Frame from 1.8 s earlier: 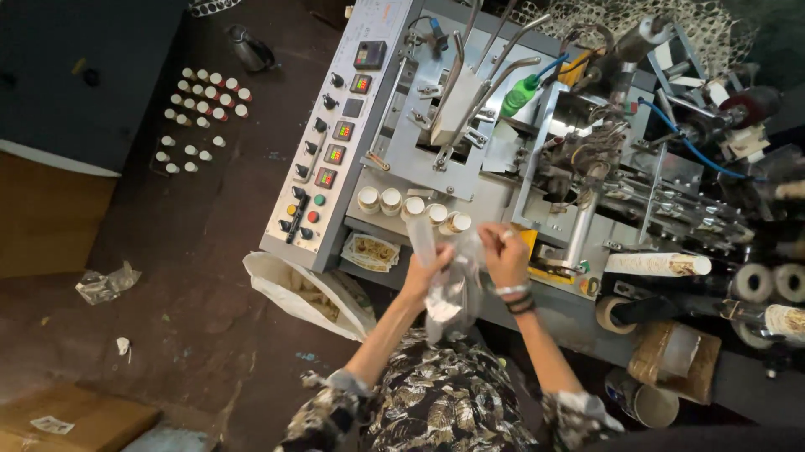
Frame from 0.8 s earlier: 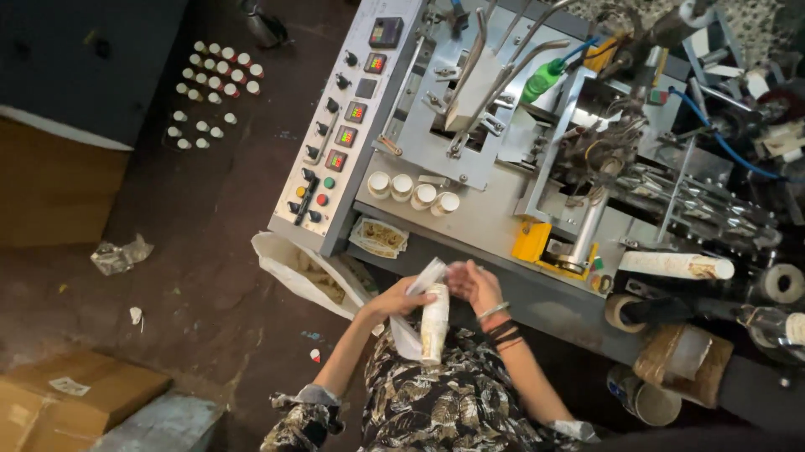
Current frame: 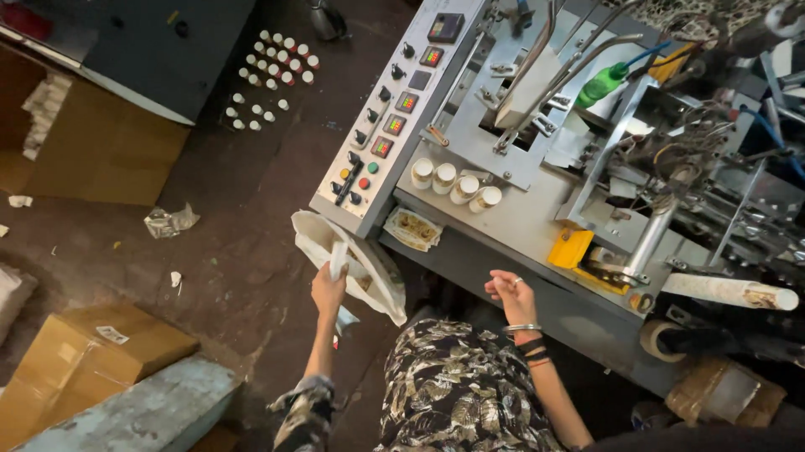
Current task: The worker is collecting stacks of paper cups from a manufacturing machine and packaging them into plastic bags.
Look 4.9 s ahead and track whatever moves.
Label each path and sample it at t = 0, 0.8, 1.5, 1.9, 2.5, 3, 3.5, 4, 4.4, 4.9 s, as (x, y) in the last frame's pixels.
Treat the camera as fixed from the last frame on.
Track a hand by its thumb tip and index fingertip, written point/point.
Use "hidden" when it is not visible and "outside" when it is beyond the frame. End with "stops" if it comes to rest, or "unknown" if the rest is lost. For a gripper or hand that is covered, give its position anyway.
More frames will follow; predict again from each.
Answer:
bundle of clear plastic bags: (336, 274) (476, 281) (469, 275) (472, 275) (472, 315) (461, 233) (449, 281) (438, 280) (370, 264) (385, 277)
short stack of paper cups: (485, 198) (485, 198) (485, 198) (485, 198) (485, 198) (485, 198) (431, 311) (451, 329) hidden hidden
clear plastic bag: hidden hidden (518, 297) (496, 304) (455, 361) (490, 227) (432, 312) (451, 328) hidden hidden
left hand: (347, 264)/(336, 260) (491, 299)/(489, 283) (495, 279)/(498, 282) (492, 289)/(496, 287) (474, 331)/(473, 331) (471, 212)/(471, 214) (467, 282)/(470, 279) (455, 297)/(459, 289) (384, 271)/(379, 263) (387, 282)/(382, 266)
right hand: (498, 279)/(492, 274) (505, 291)/(508, 300) (525, 293)/(515, 293) (524, 281)/(515, 282) (487, 336)/(477, 331) (502, 196)/(497, 189) (469, 285)/(451, 288) (470, 276)/(461, 271) (489, 277)/(483, 272) (470, 285)/(463, 278)

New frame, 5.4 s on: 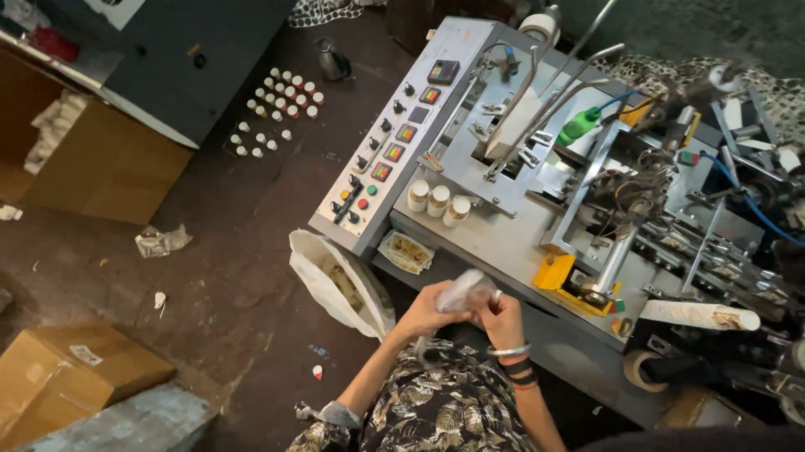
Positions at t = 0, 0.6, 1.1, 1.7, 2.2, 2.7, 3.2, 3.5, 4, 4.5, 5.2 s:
bundle of clear plastic bags: (453, 298) (449, 282) (445, 285) (429, 282) (440, 265) (446, 278) (439, 285) (346, 278) (339, 285) (413, 301) (462, 321)
short stack of paper cups: (457, 210) (457, 210) (457, 210) (457, 210) (461, 238) (437, 325) (438, 329) hidden hidden hidden hidden
long stack of paper cups: (701, 315) (701, 315) (701, 315) (701, 315) (701, 315) (701, 315) (701, 315) (701, 315) (701, 315) (701, 315) (759, 326)
clear plastic bag: hidden (458, 326) (471, 305) (437, 317) (459, 244) (436, 326) (438, 329) hidden hidden hidden hidden
left hand: (469, 315)/(467, 293) (467, 296)/(472, 301) (461, 298)/(462, 303) (448, 305)/(447, 303) (446, 241)/(445, 240) (458, 289)/(458, 291) (449, 298)/(450, 287) (359, 276)/(353, 279) (353, 289)/(345, 286) (422, 298)/(434, 295) (478, 316)/(478, 313)
right hand: (472, 298)/(471, 303) (494, 298)/(482, 290) (492, 289)/(483, 297) (466, 303)/(458, 297) (470, 227)/(471, 221) (467, 291)/(457, 304) (462, 291)/(455, 282) (482, 302)/(475, 297) (539, 367)/(536, 360) (704, 343)/(741, 344) (718, 308)/(735, 312)

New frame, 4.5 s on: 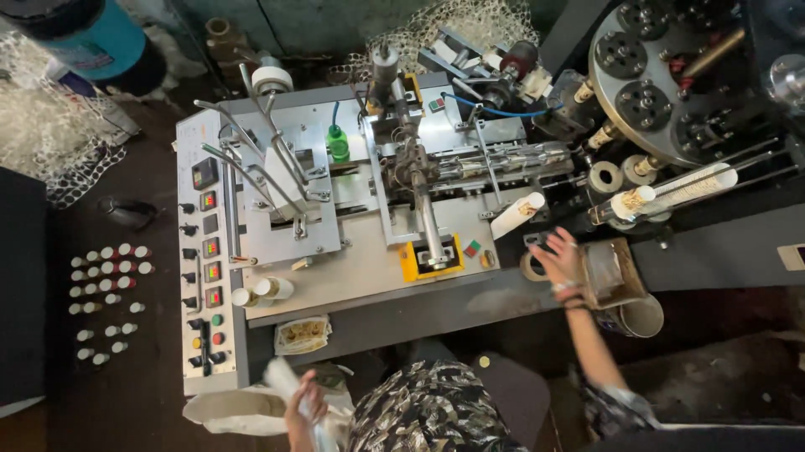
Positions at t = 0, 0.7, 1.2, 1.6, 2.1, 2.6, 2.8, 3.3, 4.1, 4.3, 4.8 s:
bundle of clear plastic bags: (294, 395) (333, 388) (369, 342) (312, 365) (255, 407) (256, 403) (264, 395) (270, 377) (303, 363) (312, 363) (304, 377)
long stack of paper cups: (517, 215) (547, 214) (427, 317) (348, 328) (276, 382) (279, 383) (285, 375) (291, 363) (524, 257) (525, 225) (527, 253)
short stack of paper cups: hidden hidden hidden hidden (312, 275) (298, 274) (285, 279) stops
left hand: (301, 386)/(313, 372) (343, 373)/(347, 365) (368, 338)/(399, 323) (328, 374)/(339, 351) (266, 393)/(278, 382) (269, 393)/(281, 381) (274, 386)/(285, 373) (272, 370)/(293, 355) (314, 354)/(325, 347) (318, 354)/(328, 348) (313, 364)/(322, 358)
right hand: (533, 249)/(557, 228) (515, 221)/(529, 214) (424, 334)/(423, 299) (353, 328)/(351, 317) (296, 292)/(309, 265) (285, 294)/(289, 261) (271, 289)/(270, 261) (290, 346)/(286, 325) (495, 258)/(512, 249) (505, 226)/(523, 220) (511, 254)/(523, 248)

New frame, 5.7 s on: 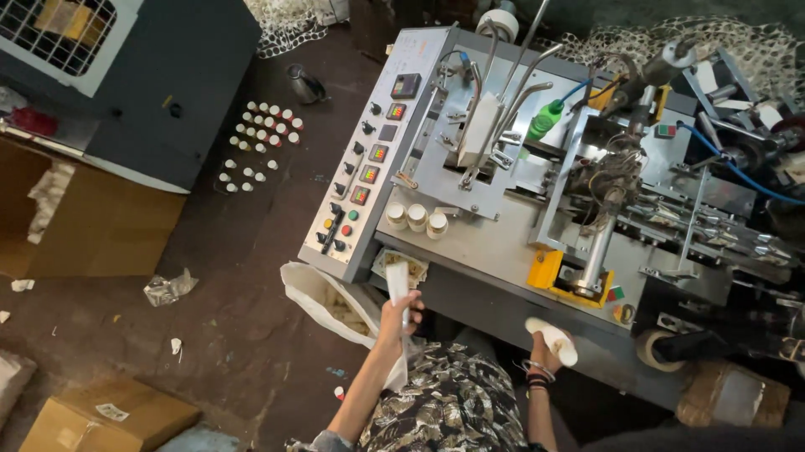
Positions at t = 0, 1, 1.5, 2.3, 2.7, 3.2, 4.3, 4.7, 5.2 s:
bundle of clear plastic bags: (400, 299) (397, 261) (367, 276) (428, 301) (435, 339) (427, 332) (429, 331) (433, 332) (428, 310)
long stack of paper cups: (551, 340) (422, 310) (401, 326) (437, 307) (450, 303) (438, 333) (441, 332) (447, 334) (469, 301)
short stack of paper cups: hidden hidden hidden hidden hidden (478, 229) (461, 229) stops
left hand: (414, 294)/(419, 294) (418, 283)/(427, 225) (375, 263)/(370, 245) (441, 301)/(425, 261) (452, 358)/(435, 303) (443, 351)/(438, 309) (446, 351)/(438, 306) (450, 351)/(445, 306) (440, 310)/(453, 313)
right hand: (538, 328)/(558, 328) (432, 370)/(419, 346) (425, 223)/(440, 194) (453, 240)/(447, 227) (455, 287)/(449, 281) (464, 243)/(480, 225) (476, 224)/(492, 203) (464, 303)/(461, 282) (472, 308)/(484, 282)

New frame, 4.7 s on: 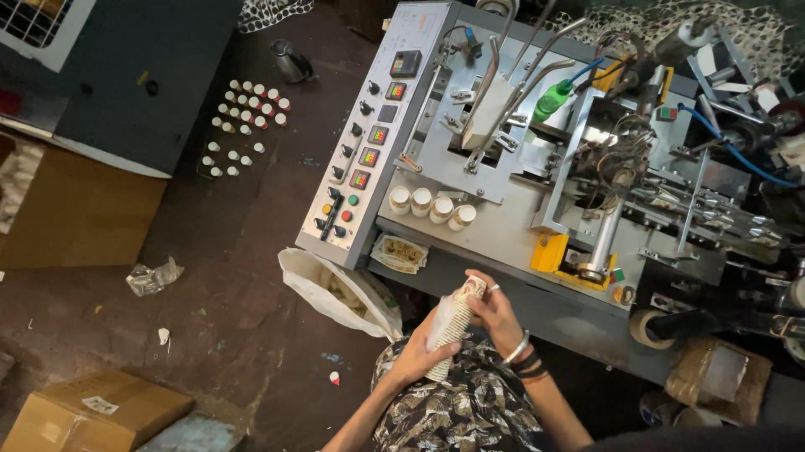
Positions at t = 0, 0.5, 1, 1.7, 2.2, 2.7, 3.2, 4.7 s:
bundle of clear plastic bags: (440, 326) (433, 302) (402, 302) (401, 299) (449, 289) (487, 297) (511, 312) (473, 310)
long stack of paper cups: (454, 328) (480, 295) (426, 301) (425, 295) (482, 295) (652, 314) (685, 259) (682, 272)
short stack of paper cups: hidden hidden (495, 238) (489, 224) (477, 230) stops
left hand: (458, 347)/(451, 300) (446, 303)/(457, 306) (415, 294)/(427, 293) (414, 288)/(428, 290) (456, 289)/(471, 282) (503, 320)/(499, 301) (524, 330)/(510, 306) (483, 321)/(485, 328)
right hand: (471, 296)/(466, 274) (480, 302)/(491, 274) (481, 246)/(501, 236) (491, 227)/(506, 207) (467, 306)/(485, 270) (602, 311)/(622, 300) (655, 252)/(685, 256) (534, 335)/(524, 337)

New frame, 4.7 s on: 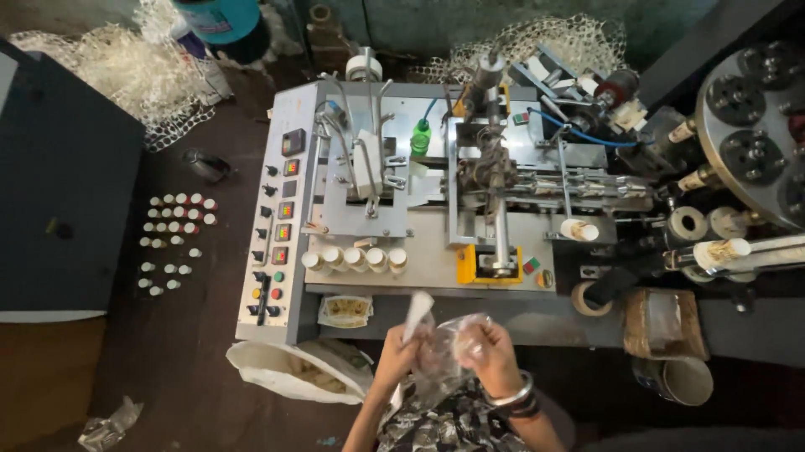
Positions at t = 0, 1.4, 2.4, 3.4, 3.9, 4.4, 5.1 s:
bundle of clear plastic bags: (414, 324) (375, 304) (380, 332) (298, 356) (305, 355) (320, 315) (402, 309)
short stack of paper cups: (398, 260) (398, 260) (396, 370) hidden hidden hidden hidden
clear plastic bag: (450, 349) (404, 289) (395, 370) hidden hidden hidden hidden
left hand: (425, 331)/(431, 337) (389, 286)/(393, 285) (393, 339)/(402, 336) (299, 362)/(291, 357) (319, 354)/(323, 356) (324, 306)/(341, 303) (407, 319)/(414, 317)
right hand: (465, 326)/(456, 330) (411, 263)/(410, 261) (417, 303)/(411, 313) unknown

